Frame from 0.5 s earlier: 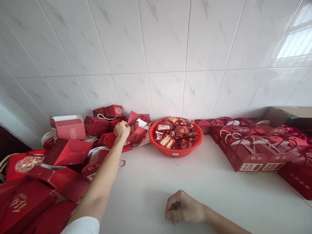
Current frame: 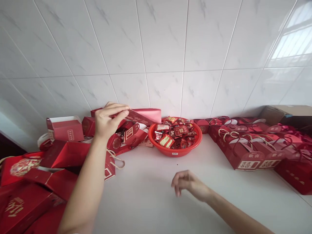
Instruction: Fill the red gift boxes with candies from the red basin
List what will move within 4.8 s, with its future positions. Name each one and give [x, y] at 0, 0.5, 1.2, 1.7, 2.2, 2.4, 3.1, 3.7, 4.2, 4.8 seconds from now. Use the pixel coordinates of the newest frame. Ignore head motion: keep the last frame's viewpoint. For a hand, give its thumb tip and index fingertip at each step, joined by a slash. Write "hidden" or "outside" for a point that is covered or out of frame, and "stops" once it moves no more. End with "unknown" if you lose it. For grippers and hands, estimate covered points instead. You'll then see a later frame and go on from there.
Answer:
red floral gift box with gold characters: [140, 117] [175, 181] [167, 168] [166, 173] stops
handful of wrapped candies: hidden hidden hidden hidden hidden [182, 130] [186, 125] [183, 128] [186, 127] [188, 126]
left hand: [129, 110]/[131, 111] [162, 159]/[161, 164] [155, 162]/[163, 158] [159, 165]/[161, 167] [159, 164]/[163, 167] [158, 157]/[168, 156] [175, 136]/[169, 132] [178, 128]/[177, 126] [176, 141]/[175, 138] [175, 128]/[175, 124]
right hand: [174, 184]/[173, 187] [175, 159]/[168, 150] [170, 162]/[174, 158] [171, 154]/[178, 164] [183, 134]/[178, 128] [180, 134]/[178, 132] [184, 123]/[184, 124] [180, 125]/[179, 125] [183, 125]/[184, 124] [185, 124]/[186, 123]

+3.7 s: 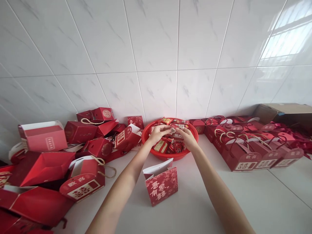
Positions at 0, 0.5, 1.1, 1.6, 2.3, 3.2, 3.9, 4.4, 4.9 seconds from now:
handful of wrapped candies: [178, 131] [182, 129] [183, 128] [185, 127] [188, 127] stops
left hand: [173, 130]/[172, 129] [171, 144]/[170, 141] [170, 130]/[169, 126] [173, 134]/[175, 130] [176, 150]/[174, 149] [174, 146]/[174, 145] [167, 144]/[171, 145] [176, 150]/[177, 150] [174, 138]/[179, 138]
right hand: [174, 128]/[174, 128] [178, 127]/[179, 126] [180, 126]/[181, 125] [182, 125]/[183, 125] [187, 124]/[189, 125] stops

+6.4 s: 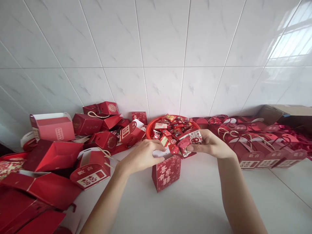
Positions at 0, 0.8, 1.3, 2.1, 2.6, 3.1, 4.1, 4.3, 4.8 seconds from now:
red floral gift box with gold characters: [166, 171] [169, 167] [169, 167] [169, 167] [169, 168] [170, 170] [169, 165] [169, 164] [167, 159]
handful of wrapped candies: [188, 142] [175, 144] [174, 146] [174, 147] [167, 150] [167, 154] hidden hidden hidden
left hand: [163, 156]/[168, 154] [166, 161]/[170, 152] [167, 162]/[169, 153] [166, 162]/[170, 149] [167, 163]/[169, 151] [167, 164]/[172, 147] [164, 160]/[169, 142] [164, 154]/[167, 144] [159, 138]/[163, 134]
right hand: [188, 151]/[186, 148] [170, 151]/[169, 146] [171, 149]/[169, 148] [167, 153]/[169, 151] [169, 149]/[169, 151] [173, 154]/[168, 154] [177, 155]/[173, 137] [178, 154]/[177, 150] [177, 141]/[181, 144]

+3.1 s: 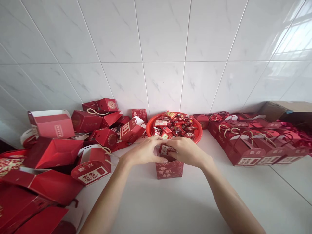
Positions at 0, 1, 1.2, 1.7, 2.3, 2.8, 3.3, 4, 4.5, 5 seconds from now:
red floral gift box with gold characters: [170, 166] [169, 162] [169, 161] [167, 156] [174, 153] [175, 150] [215, 121] hidden hidden hidden
left hand: [167, 161]/[172, 144] [164, 157]/[169, 139] [164, 151]/[167, 141] [159, 135]/[162, 131] [162, 140]/[165, 130] [162, 133]/[162, 136] [173, 139]/[171, 146] [170, 140]/[169, 145] [170, 140]/[170, 146] [167, 137]/[169, 140]
right hand: [173, 151]/[168, 151] [177, 152]/[173, 134] [179, 151]/[177, 147] [177, 138]/[181, 141] [181, 130]/[188, 139] [183, 132]/[183, 135] [242, 111]/[240, 114] unknown

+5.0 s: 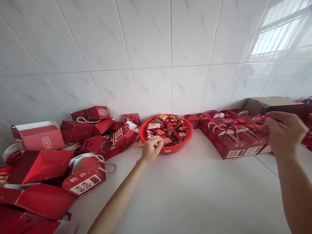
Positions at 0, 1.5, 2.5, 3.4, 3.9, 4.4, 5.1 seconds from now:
red gift box with dark red cord handles: [125, 135] [163, 159] [165, 171] stops
handful of wrapped candies: hidden hidden hidden [178, 134] [177, 128] [175, 129] [179, 125]
left hand: [159, 139]/[161, 142] [156, 162]/[162, 136] [162, 163]/[167, 149] [166, 135]/[167, 133] [165, 141]/[169, 136] [166, 129]/[168, 126] [168, 143]/[174, 139]

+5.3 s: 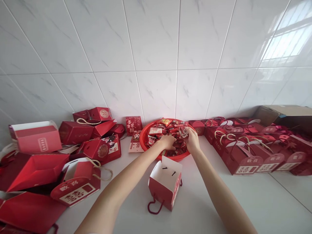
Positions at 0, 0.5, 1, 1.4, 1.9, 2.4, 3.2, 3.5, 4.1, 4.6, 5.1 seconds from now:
left hand: [174, 150]/[175, 146] [168, 137]/[173, 135] [171, 135]/[173, 136] [169, 131]/[172, 133] [169, 140]/[173, 140] [175, 142]/[174, 145] [173, 138]/[176, 137] [176, 141]/[177, 140] [168, 127]/[169, 129] [171, 128]/[172, 131] [154, 127]/[158, 126]
right hand: [183, 126]/[183, 129] [185, 126]/[185, 129] [185, 127]/[185, 129] [185, 126]/[185, 129] [186, 126]/[186, 128] [187, 126]/[187, 128] [188, 126]/[187, 128] [190, 126]/[189, 128] [187, 125]/[187, 128] [174, 133]/[179, 130] [182, 128]/[186, 128]

